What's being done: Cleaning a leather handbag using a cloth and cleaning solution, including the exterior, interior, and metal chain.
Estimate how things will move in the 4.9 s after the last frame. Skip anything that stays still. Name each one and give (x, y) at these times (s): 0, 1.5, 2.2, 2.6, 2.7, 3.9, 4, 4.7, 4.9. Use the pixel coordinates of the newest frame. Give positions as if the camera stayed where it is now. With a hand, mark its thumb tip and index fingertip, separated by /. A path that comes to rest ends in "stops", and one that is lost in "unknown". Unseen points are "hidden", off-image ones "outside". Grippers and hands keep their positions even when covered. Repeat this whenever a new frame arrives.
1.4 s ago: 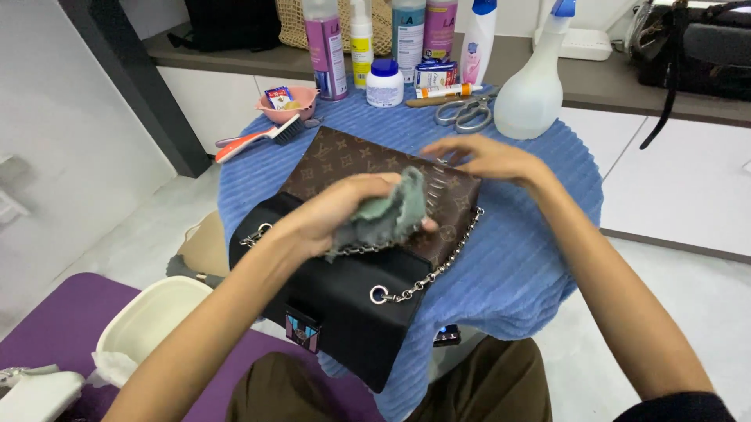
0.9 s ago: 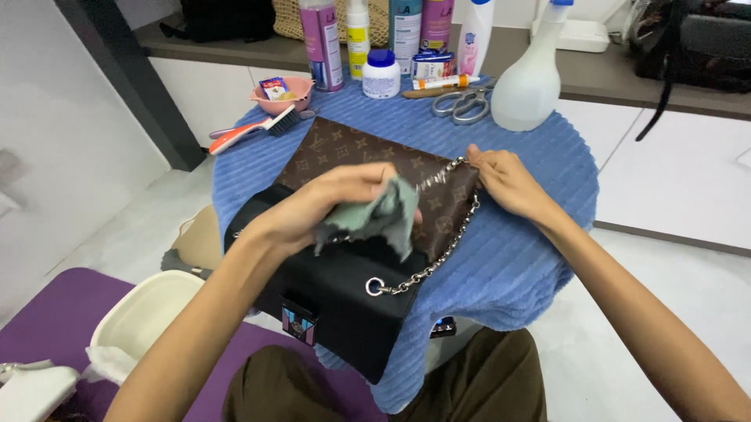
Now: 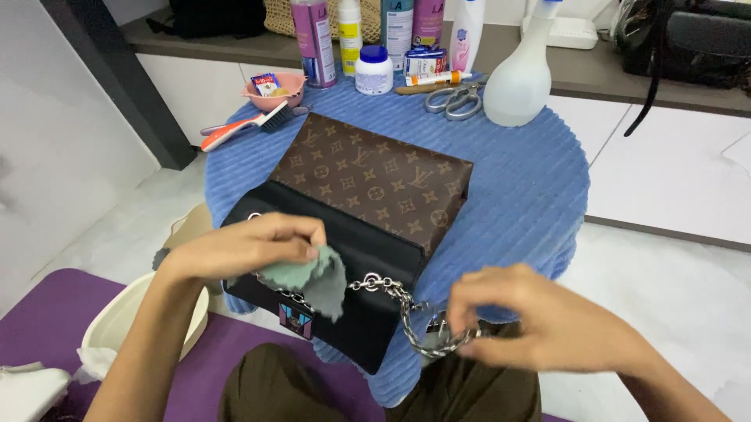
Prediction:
brown and black handbag with chain: (352, 234) (343, 233) (398, 155) (419, 197) (420, 198) (415, 119) (418, 120) (411, 135) (406, 130)
green-grey cleaning cloth: (311, 278) (199, 276) outside (433, 72) (432, 75) (346, 148) (326, 131) (343, 94) (406, 101)
left hand: (318, 254)/(298, 265) (234, 275)/(219, 282) (370, 14)/outside (432, 89)/(419, 80) (430, 89)/(421, 79) (376, 180)/(354, 120) (355, 149)/(311, 102) (376, 107)/(331, 73) (476, 126)/(438, 77)
right hand: (456, 351)/(468, 344) (333, 137)/(349, 147) (511, 150)/(482, 155) (561, 114)/(608, 144) (515, 111)/(536, 126) (464, 79)/(488, 55) (474, 80)/(495, 55) (502, 59)/(485, 72) (515, 54)/(480, 66)

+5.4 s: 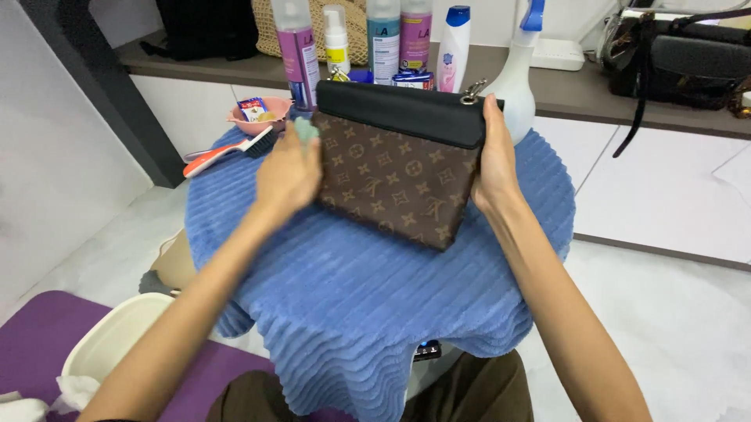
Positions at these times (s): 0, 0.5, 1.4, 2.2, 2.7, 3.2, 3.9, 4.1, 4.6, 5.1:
brown and black handbag with chain: (397, 158) (394, 152) (390, 158) (389, 182) (378, 174) (388, 178) (360, 187) (350, 180) (335, 170) (326, 169)
green-grey cleaning cloth: (305, 131) (393, 166) (287, 98) (357, 169) (431, 195) (421, 189) (310, 119) (287, 159) (261, 168) (314, 212)
left hand: (318, 137)/(291, 123) (415, 214)/(413, 177) (319, 104)/(290, 87) (404, 210)/(380, 152) (426, 218)/(446, 170) (406, 220)/(418, 166) (289, 119)/(294, 122) (242, 186)/(263, 185) (310, 203)/(267, 197) (345, 238)/(340, 236)
right hand: (490, 90)/(464, 103) (461, 108)/(473, 110) (465, 149)/(465, 159) (465, 143)/(470, 155) (462, 149)/(461, 159) (469, 147)/(463, 159) (378, 232)/(395, 218) (364, 216)/(371, 222) (338, 198)/(345, 215) (364, 198)/(351, 230)

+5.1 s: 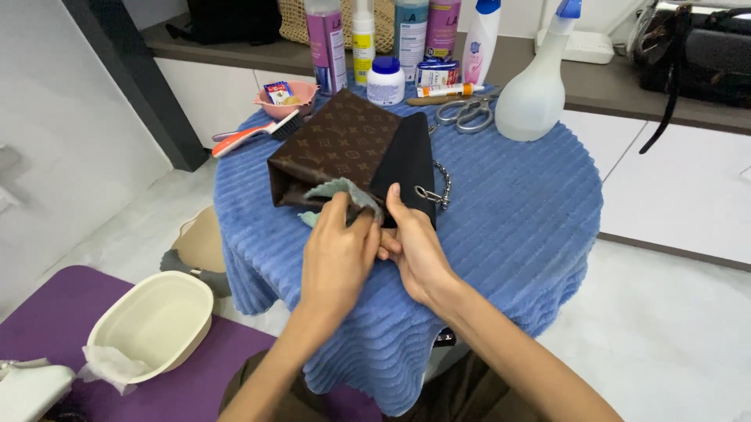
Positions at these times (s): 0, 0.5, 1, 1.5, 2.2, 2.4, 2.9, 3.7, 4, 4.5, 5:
brown and black handbag with chain: (356, 155) (358, 161) (359, 161) (364, 157) (374, 163) (370, 161) (372, 161) (393, 174) (402, 170) (396, 173) (430, 167)
green-grey cleaning cloth: (343, 197) (304, 194) (292, 194) (366, 175) (298, 184) (300, 190) (293, 190) (221, 190) (268, 126) (347, 92) (329, 210)
left hand: (373, 223)/(366, 221) (313, 215)/(307, 219) (293, 206)/(283, 212) (374, 202)/(373, 195) (318, 216)/(317, 223) (307, 200)/(311, 197) (322, 202)/(319, 204) (173, 141)/(187, 136) (238, 96)/(248, 103) (330, 95)/(339, 99) (315, 186)/(324, 193)
right hand: (393, 185)/(377, 216) (404, 185)/(393, 217) (408, 186)/(389, 201) (416, 188)/(395, 201) (423, 189)/(420, 205) (420, 193)/(417, 208) (417, 190)/(419, 208) (455, 243)/(455, 211) (315, 231)/(327, 170) (320, 270)/(360, 191) (540, 96)/(499, 126)

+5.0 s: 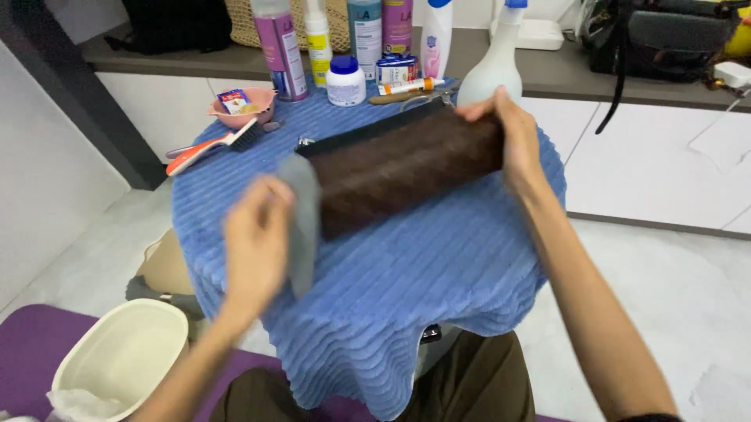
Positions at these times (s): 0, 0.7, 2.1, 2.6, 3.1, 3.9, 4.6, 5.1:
brown and black handbag with chain: (399, 166) (398, 177) (412, 152) (409, 151) (406, 135) (452, 194) (456, 195) (454, 205)
green-grey cleaning cloth: (299, 220) (279, 189) (301, 171) (321, 212) (315, 220) (320, 234) (339, 148) (429, 123)
left hand: (282, 197)/(292, 203) (263, 170)/(273, 177) (302, 166)/(291, 139) (329, 223)/(323, 226) (322, 248)/(309, 257) (323, 177)/(316, 191) (327, 103)/(338, 112) (448, 155)/(457, 128)
right hand: (499, 87)/(462, 119) (283, 169)/(304, 148) (296, 106)/(309, 100) (299, 102)/(317, 103) (331, 71)/(327, 42) (517, 261)/(514, 260) (732, 219)/(716, 219) (530, 276)/(550, 272)

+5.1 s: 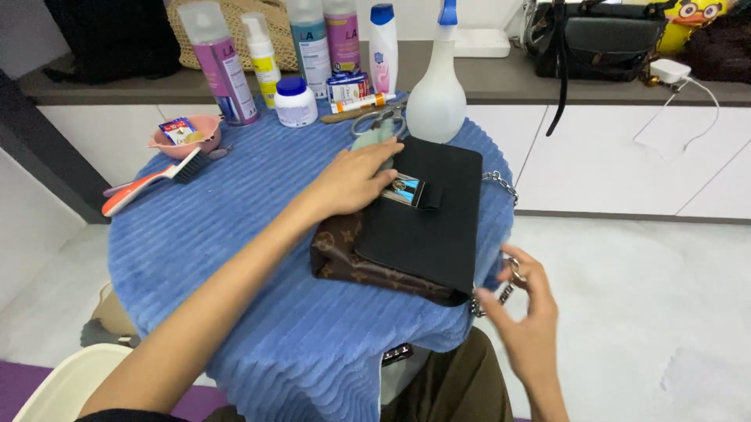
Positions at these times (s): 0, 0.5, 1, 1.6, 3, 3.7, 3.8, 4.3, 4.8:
brown and black handbag with chain: (401, 223) (404, 218) (401, 219) (391, 209) (233, 252) (246, 259) (248, 260) (290, 229) (319, 236)
green-grey cleaning cloth: (373, 141) (339, 198) (380, 145) (356, 137) (100, 208) (224, 217) (222, 214) (184, 110) (295, 165)
left hand: (394, 172)/(403, 143) (333, 241)/(355, 202) (369, 156)/(391, 135) (369, 156)/(362, 154) (76, 192)/(71, 181) (225, 249)/(221, 206) (232, 246)/(227, 202) (243, 150)/(207, 105) (286, 176)/(295, 152)
right hand: (479, 290)/(498, 284) (449, 277)/(483, 258) (456, 287)/(471, 286) (465, 267)/(474, 270) (242, 185)/(278, 193) (256, 198)/(229, 136) (262, 264)/(261, 164) (388, 190)/(357, 179) (343, 232)/(324, 201)

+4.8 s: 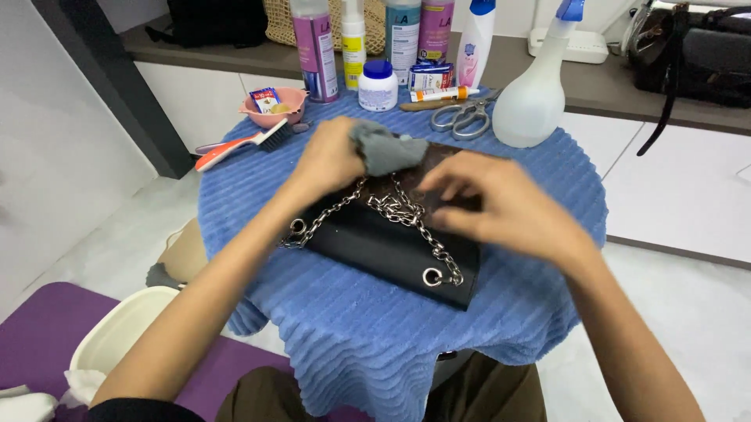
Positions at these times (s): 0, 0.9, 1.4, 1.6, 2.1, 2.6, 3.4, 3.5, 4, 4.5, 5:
green-grey cleaning cloth: (385, 149) (311, 145) (369, 166) (371, 163) (215, 110) (200, 120) (248, 168) stops
orange and white brush: (241, 144) (241, 144) (241, 144) (241, 144) (241, 144) (241, 144) (253, 133) stops
left hand: (375, 158)/(386, 136) (324, 178)/(325, 136) (371, 187)/(367, 157) (372, 184)/(367, 160) (177, 70)/(209, 79) (204, 132)/(185, 103) (245, 141)/(251, 132) (244, 141)/(253, 132) (252, 89)/(257, 83) (268, 106)/(266, 99) (280, 106)/(285, 101)
right hand: (438, 224)/(423, 189) (430, 260)/(427, 213) (434, 239)/(426, 225) (419, 224)/(423, 212) (351, 188)/(344, 183) (344, 167)/(346, 172) (354, 157)/(353, 169) (353, 157)/(353, 168) (356, 156)/(357, 168) stops

